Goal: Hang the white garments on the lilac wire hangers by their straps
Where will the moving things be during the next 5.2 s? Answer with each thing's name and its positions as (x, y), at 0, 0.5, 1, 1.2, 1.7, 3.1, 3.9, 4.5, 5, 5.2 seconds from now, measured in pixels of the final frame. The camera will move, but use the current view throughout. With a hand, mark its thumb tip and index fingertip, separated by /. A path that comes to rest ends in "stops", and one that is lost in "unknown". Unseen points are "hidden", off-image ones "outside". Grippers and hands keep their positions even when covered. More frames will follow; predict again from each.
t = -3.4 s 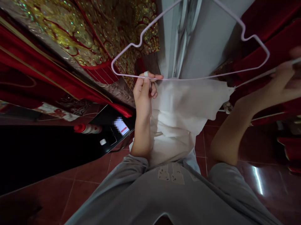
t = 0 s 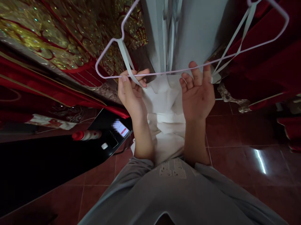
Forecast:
lilac wire hanger: (186, 32) (177, 34) (181, 33) (181, 35) (175, 35) (160, 34) (162, 34) (174, 36) (183, 36) (176, 37)
left hand: (122, 70)/(136, 76) (112, 70)/(124, 83) (24, 60)/(66, 25) (21, 58)/(37, 8) (122, 75)/(134, 72) (120, 71)/(129, 77) (124, 69)/(132, 78) (106, 83)/(87, 70) (105, 87)/(43, 50) (106, 65)/(61, 27)
right hand: (206, 78)/(200, 65) (204, 73)/(194, 75) (205, 67)/(195, 74) (204, 68)/(195, 76) (201, 68)/(191, 77) (224, 56)/(221, 59) (208, 55)/(204, 49) (183, 75)/(184, 72) (184, 74)/(189, 72) (182, 76)/(186, 72)

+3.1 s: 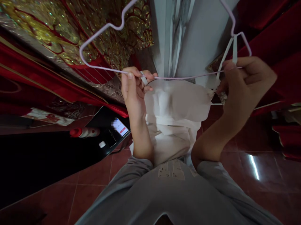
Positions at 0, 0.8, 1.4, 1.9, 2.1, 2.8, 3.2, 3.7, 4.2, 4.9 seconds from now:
lilac wire hanger: (172, 38) (174, 38) (184, 41) (192, 41) (185, 42) (183, 41) (181, 42) (182, 39) (182, 41) (184, 42)
left hand: (129, 70)/(138, 77) (134, 68)/(140, 77) (112, 81)/(96, 67) (114, 85)/(54, 44) (117, 63)/(77, 24) (114, 59)/(118, 58) (130, 70)/(138, 74) (132, 71)/(141, 71) (131, 71)/(142, 69) (149, 78)/(142, 70)
right hand: (230, 63)/(227, 65) (216, 61)/(213, 55) (189, 78)/(190, 75) (190, 77)/(194, 76) (188, 79)/(192, 76) (186, 80)/(193, 71) (223, 69)/(223, 56) (250, 50)/(258, 41) (227, 46)/(237, 21) (172, 93)/(169, 77)

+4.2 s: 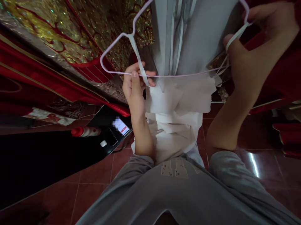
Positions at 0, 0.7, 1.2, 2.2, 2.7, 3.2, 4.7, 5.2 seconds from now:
left hand: (134, 68)/(144, 67) (152, 75)/(144, 68) (150, 79)/(150, 79) (137, 68)/(147, 75) (141, 70)/(151, 75) (142, 68)/(150, 75) (140, 66)/(149, 76) (144, 69)/(141, 69)
right hand: (230, 43)/(242, 17) (175, 91)/(171, 75) (173, 91)/(169, 76) (177, 90)/(174, 76) (219, 75)/(223, 64) (219, 69)/(222, 70) (275, 62)/(293, 37) (181, 79)/(182, 60)

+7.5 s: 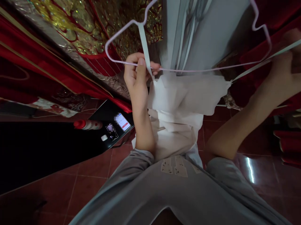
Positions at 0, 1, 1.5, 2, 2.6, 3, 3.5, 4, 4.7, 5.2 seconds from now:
lilac wire hanger: (193, 32) (194, 40) (200, 41) (199, 38) (194, 35) (195, 34) (197, 32) (201, 33) stops
white strappy garment: (175, 115) (176, 117) (176, 118) (175, 118) (180, 116) (178, 115) (180, 115) (182, 115) (177, 118) (177, 118)
left hand: (143, 51)/(144, 62) (143, 56)/(146, 65) (155, 70)/(159, 76) (119, 67)/(134, 58) (144, 62)/(157, 71) (146, 63)/(157, 71) (149, 61)/(157, 73) (152, 60)/(159, 73) (108, 68)/(101, 55) (132, 31)/(136, 36)
right hand: (277, 51)/(289, 38) (183, 91)/(184, 76) (180, 90)/(182, 75) (186, 90)/(185, 74) (232, 86)/(249, 71) (234, 74)/(229, 79) (248, 40)/outside unknown

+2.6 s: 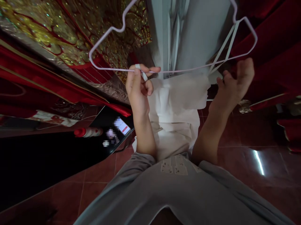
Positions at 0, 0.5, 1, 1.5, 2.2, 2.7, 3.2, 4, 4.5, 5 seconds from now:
lilac wire hanger: (176, 32) (177, 32) (177, 30) (181, 31) (183, 31) (182, 32) (180, 34) (172, 33) (175, 32) (181, 34)
left hand: (132, 66)/(144, 73) (133, 66)/(145, 73) (134, 64)/(145, 75) (136, 63)/(147, 74) (95, 75)/(87, 63) (114, 37)/(118, 41) (100, 41)/(99, 34) (124, 61)/(135, 65) (125, 60)/(134, 66) (128, 55)/(138, 66)
right hand: (225, 80)/(240, 63) (225, 67)/(221, 72) (232, 31)/outside unknown

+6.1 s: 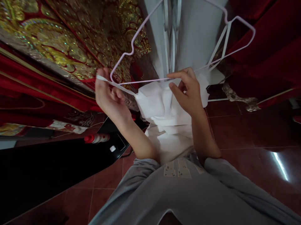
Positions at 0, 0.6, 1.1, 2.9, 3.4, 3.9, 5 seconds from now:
lilac wire hanger: (181, 43) (176, 44) (176, 45) (182, 46) (183, 45) (188, 46) (172, 46)
white strappy garment: (169, 121) (175, 118) (173, 118) (170, 120) (171, 120) (172, 120) (172, 117)
left hand: (93, 78)/(100, 69) (133, 76)/(144, 78) (132, 76)/(142, 77) (115, 92)/(118, 82) (129, 91)/(109, 71) (106, 56)/(109, 54) (129, 72)/(134, 79)
right hand: (170, 84)/(167, 78) (210, 80)/(228, 57) (209, 67)/(209, 64) (186, 73)/(184, 73) (185, 75)/(185, 75) (188, 73)/(188, 72) unknown

